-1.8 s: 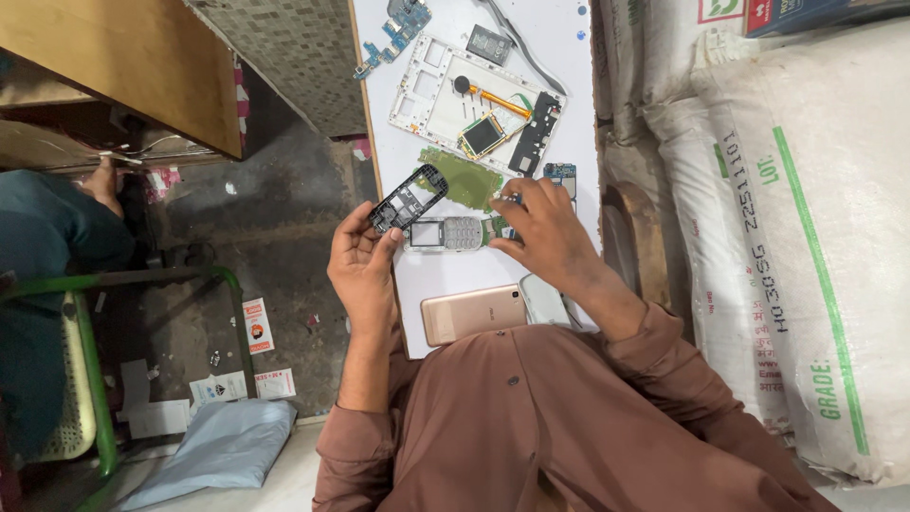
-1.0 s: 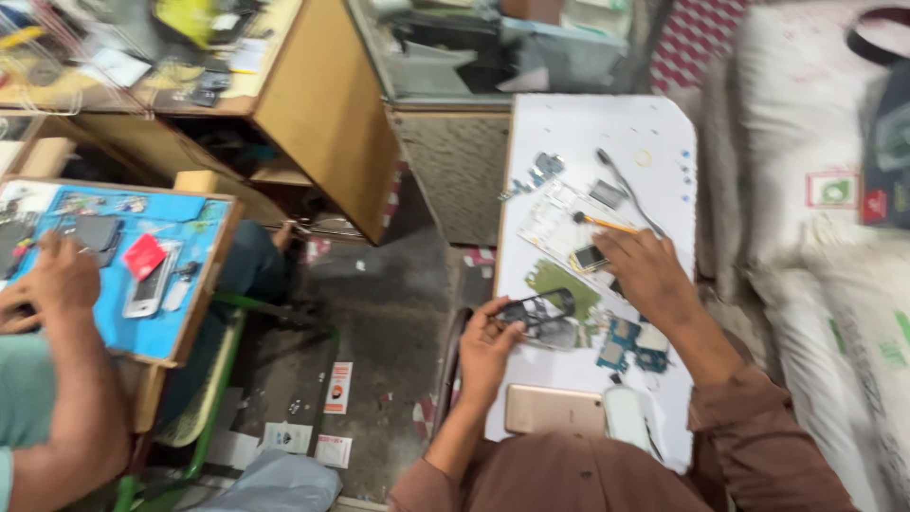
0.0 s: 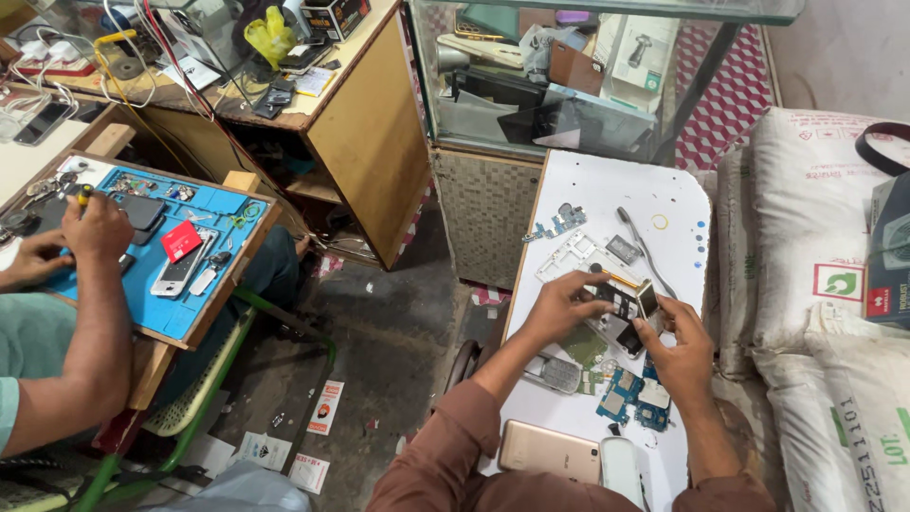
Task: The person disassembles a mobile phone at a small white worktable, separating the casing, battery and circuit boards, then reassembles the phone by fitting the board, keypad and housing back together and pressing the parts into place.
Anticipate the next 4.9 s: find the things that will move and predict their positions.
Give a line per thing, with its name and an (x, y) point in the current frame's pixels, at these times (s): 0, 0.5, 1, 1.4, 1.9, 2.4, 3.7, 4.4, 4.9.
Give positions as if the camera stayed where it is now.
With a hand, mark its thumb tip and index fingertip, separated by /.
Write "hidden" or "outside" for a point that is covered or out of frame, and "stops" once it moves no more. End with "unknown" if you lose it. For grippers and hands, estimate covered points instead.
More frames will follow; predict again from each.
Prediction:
black phone housing: (617, 317) (627, 304) (620, 308) (619, 306) (613, 306) (613, 307) (611, 302) stops
phone circuit board with screen: (648, 303) (647, 293) (647, 298) (642, 299) (629, 303) stops
left hand: (609, 309)/(608, 279) (612, 284)/(618, 268) (617, 289)/(619, 280) (612, 280)/(616, 274) (608, 274)/(615, 272) (609, 277)/(618, 269) (609, 282)/(616, 271) (617, 292)/(620, 267) (617, 295)/(620, 266)
right hand: (637, 321)/(653, 293) (635, 311)/(652, 289) (632, 314)/(649, 293) (628, 315)/(648, 291) (617, 318)/(635, 290) stops

